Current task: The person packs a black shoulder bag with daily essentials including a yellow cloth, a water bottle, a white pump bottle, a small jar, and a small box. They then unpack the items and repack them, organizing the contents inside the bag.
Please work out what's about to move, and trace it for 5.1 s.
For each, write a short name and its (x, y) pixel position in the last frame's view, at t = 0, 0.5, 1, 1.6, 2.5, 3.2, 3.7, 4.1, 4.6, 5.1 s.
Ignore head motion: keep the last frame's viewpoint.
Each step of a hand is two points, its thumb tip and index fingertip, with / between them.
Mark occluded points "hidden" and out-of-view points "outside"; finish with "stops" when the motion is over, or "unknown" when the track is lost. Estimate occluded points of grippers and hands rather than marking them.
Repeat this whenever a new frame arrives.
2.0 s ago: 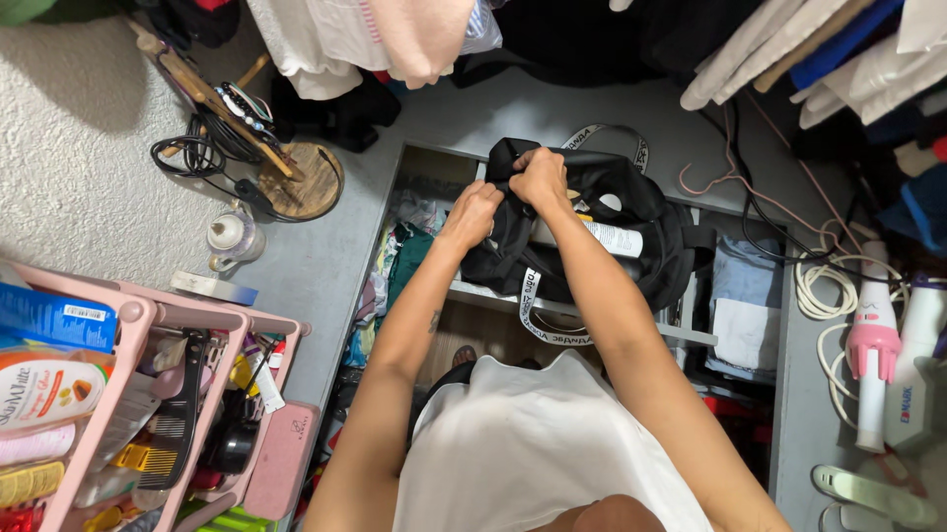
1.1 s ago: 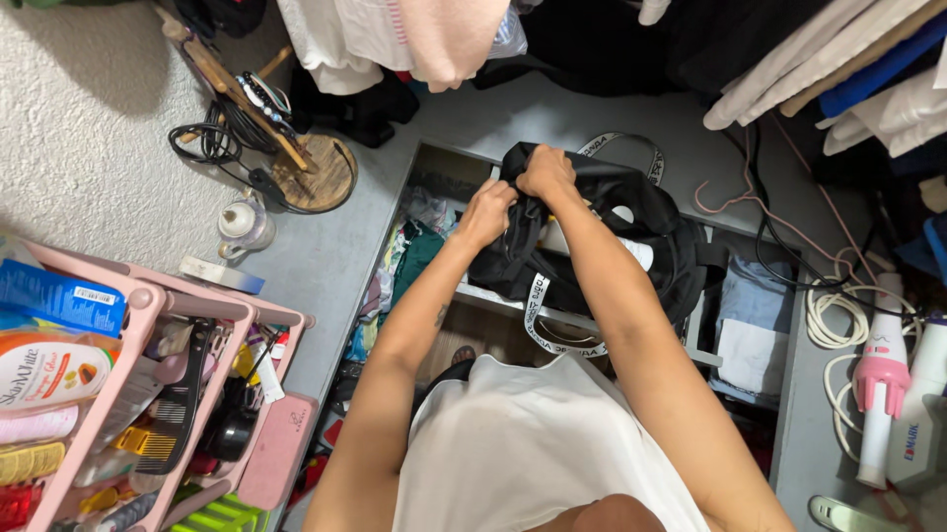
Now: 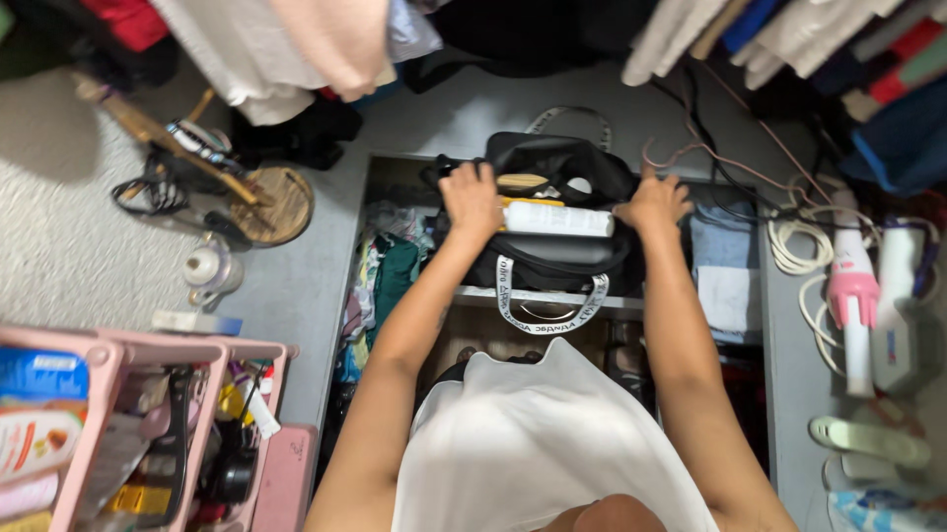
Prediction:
black duffel bag with white lettered handles: (545, 219) (560, 216) (557, 219) (563, 227) (564, 222) (548, 226) stops
left hand: (495, 201)/(483, 169) (454, 203)/(453, 178) (456, 203)/(457, 183) (502, 179)/(474, 131) (475, 242)/(480, 237) (448, 158)/(442, 159) (468, 172)/(447, 174) (470, 174)/(442, 172) (468, 173)/(446, 168) (459, 246)/(472, 232)
right hand: (619, 211)/(646, 163) (669, 204)/(677, 162) (655, 208)/(664, 162) (635, 183)/(666, 137) (656, 250)/(649, 243) (526, 177)/(509, 168) (484, 183)/(476, 177) (475, 191)/(471, 186) (474, 254)/(471, 247) (471, 256)/(466, 252)

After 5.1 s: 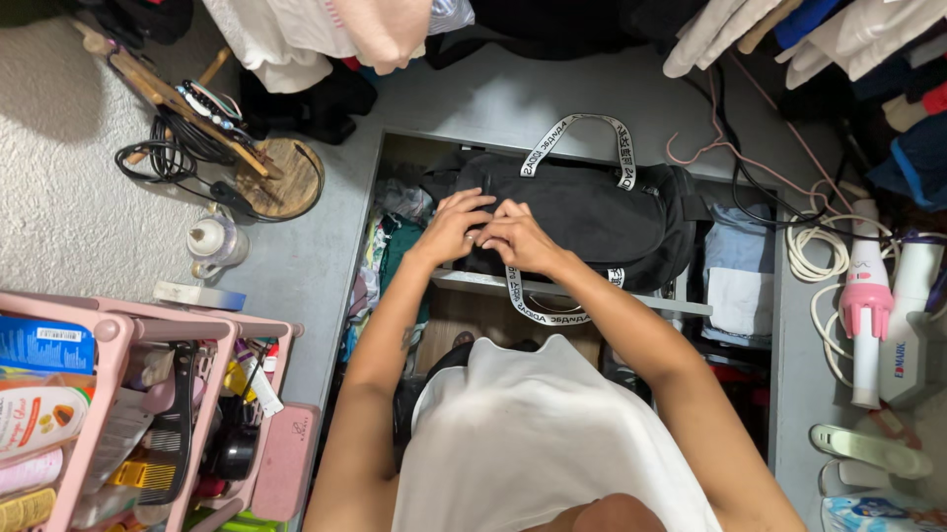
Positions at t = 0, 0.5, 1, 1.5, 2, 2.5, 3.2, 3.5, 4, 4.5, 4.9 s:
black duffel bag with white lettered handles: (570, 219) (571, 221) (570, 217) (585, 220) (594, 220) (591, 224) (594, 229) (584, 228) (577, 228) (584, 223) (586, 218)
left hand: (475, 235)/(490, 222) (485, 229)/(492, 221) (484, 228)/(494, 219) (594, 277)/(603, 260) (590, 264)/(597, 256) (654, 278)/(658, 265) (653, 273)/(654, 268) (650, 274)/(652, 269) (624, 258)/(616, 252) (485, 198)/(471, 205) (474, 182)/(458, 185)
right hand: (488, 247)/(483, 243) (526, 257)/(512, 258) (592, 273)/(580, 272) (616, 278)/(614, 274) (647, 278)/(640, 280) (682, 277)/(677, 272) (696, 249)/(692, 246) (683, 216)/(683, 214) (678, 187)/(693, 166) (682, 224)/(703, 221) (712, 206)/(726, 217)

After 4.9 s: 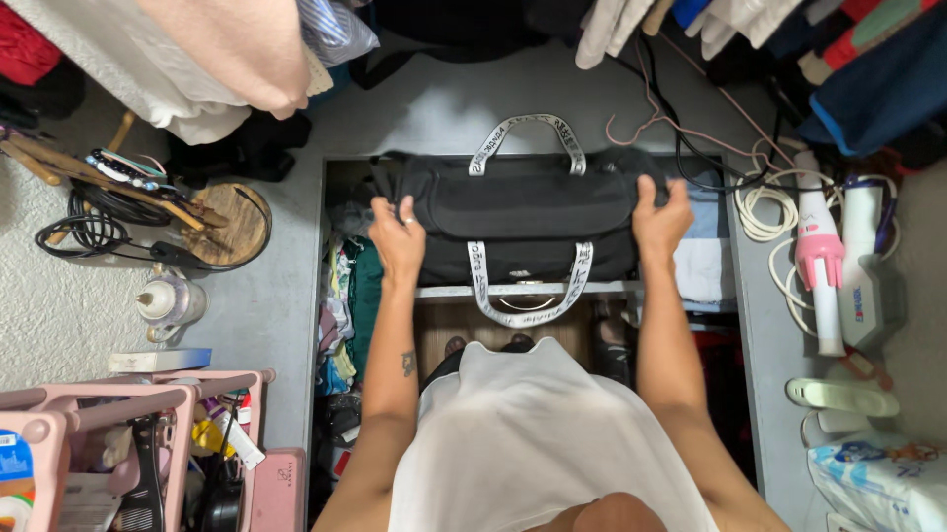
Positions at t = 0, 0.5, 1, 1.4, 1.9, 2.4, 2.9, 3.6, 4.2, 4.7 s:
left hand: (408, 198)/(394, 204) (458, 206)/(428, 168) (506, 235)/(490, 196) (513, 204)/(504, 169) (503, 207)/(482, 170) (495, 230)/(474, 189) (413, 195)/(382, 181) (407, 230)/(385, 227) (428, 219)/(419, 220) (489, 219)/(478, 204)
right hand: (644, 179)/(661, 186) (604, 190)/(624, 164) (536, 227)/(556, 188) (547, 196)/(563, 167) (567, 187)/(588, 155) (601, 206)/(644, 172) (622, 195)/(639, 194) (622, 189)/(656, 172) (634, 202)/(649, 187) (575, 195)/(594, 157)

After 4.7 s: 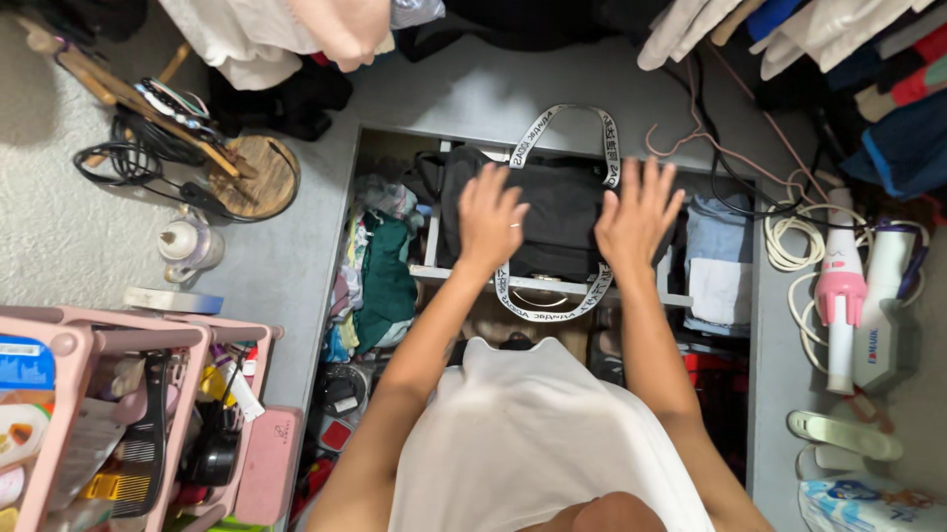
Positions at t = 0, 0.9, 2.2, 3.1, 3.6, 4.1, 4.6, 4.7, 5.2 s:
left hand: (523, 208)/(514, 192) (458, 192)/(431, 162) (454, 244)/(450, 232) (449, 166)/(451, 163) (459, 172)/(447, 162) (460, 207)/(449, 197) (442, 202)/(434, 198) (439, 201)/(434, 198) (443, 211)/(439, 207)
right hand: (613, 197)/(640, 161) (657, 152)/(677, 144) (470, 176)/(458, 159) (475, 218)/(485, 164) (475, 216)/(484, 161) (419, 212)/(405, 200) (468, 206)/(457, 195) (472, 207)/(460, 197) (452, 210)/(446, 200)

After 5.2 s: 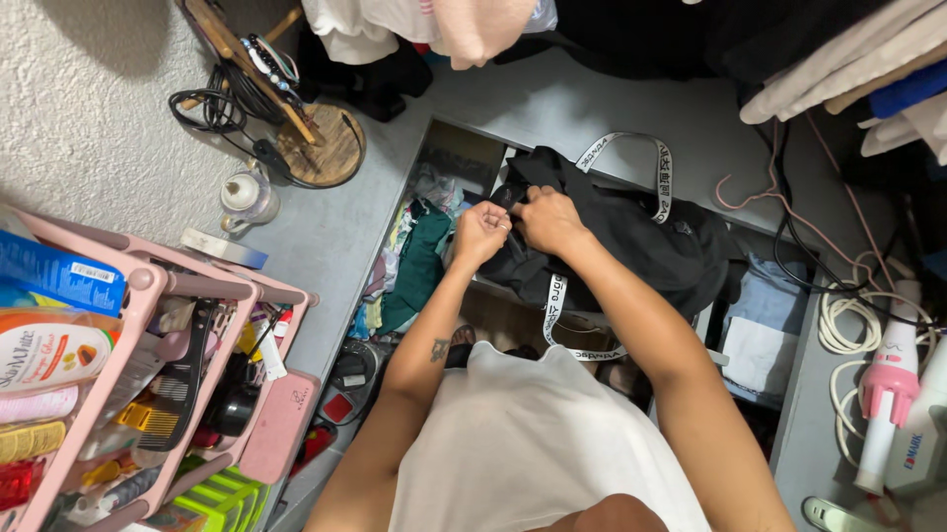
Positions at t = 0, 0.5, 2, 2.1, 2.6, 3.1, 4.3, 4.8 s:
black duffel bag with white lettered handles: (610, 245) (608, 246) (576, 264) (576, 264) (576, 264) (576, 264) (608, 239) (602, 240)
small white USB stick: hidden hidden (342, 266) (327, 282) (310, 295) (318, 291) stops
left hand: (509, 219)/(506, 215) (476, 227)/(481, 211) (352, 280)/(334, 273) (338, 295)/(318, 294) (318, 315)/(316, 308) (402, 250)/(392, 236) (477, 212)/(490, 219) (484, 229)/(481, 213)
right hand: (521, 221)/(517, 210) (511, 220)/(514, 221) (359, 281)/(350, 262) (343, 295)/(338, 278) (323, 302)/(324, 292) (409, 226)/(396, 213) (504, 231)/(504, 218) (505, 222)/(503, 203)

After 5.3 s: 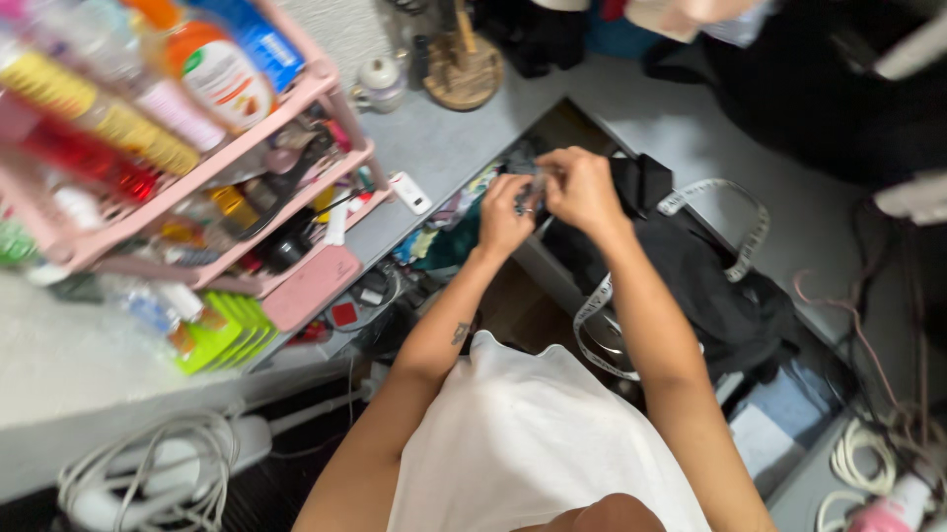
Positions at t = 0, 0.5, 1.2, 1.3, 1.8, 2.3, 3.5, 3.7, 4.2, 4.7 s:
black duffel bag with white lettered handles: (688, 278) (688, 278) (688, 278) (688, 278) (688, 278) (688, 278) (669, 283) (673, 290) (686, 288) (686, 286)
left hand: (534, 194)/(529, 177) (397, 215)/(382, 200) (396, 207)/(380, 203) (395, 207)/(379, 206) (403, 208)/(375, 205) (659, 247)/(661, 240) (724, 322)/(739, 308) (721, 347)/(740, 336) stops
right hand: (553, 177)/(542, 160) (431, 205)/(412, 189) (438, 218)/(418, 197) (441, 217)/(422, 197) (467, 209)/(449, 183) (701, 219)/(705, 203) (749, 307)/(757, 301) (762, 320)/(765, 310) (777, 358)/(778, 359) (782, 377)/(783, 370)

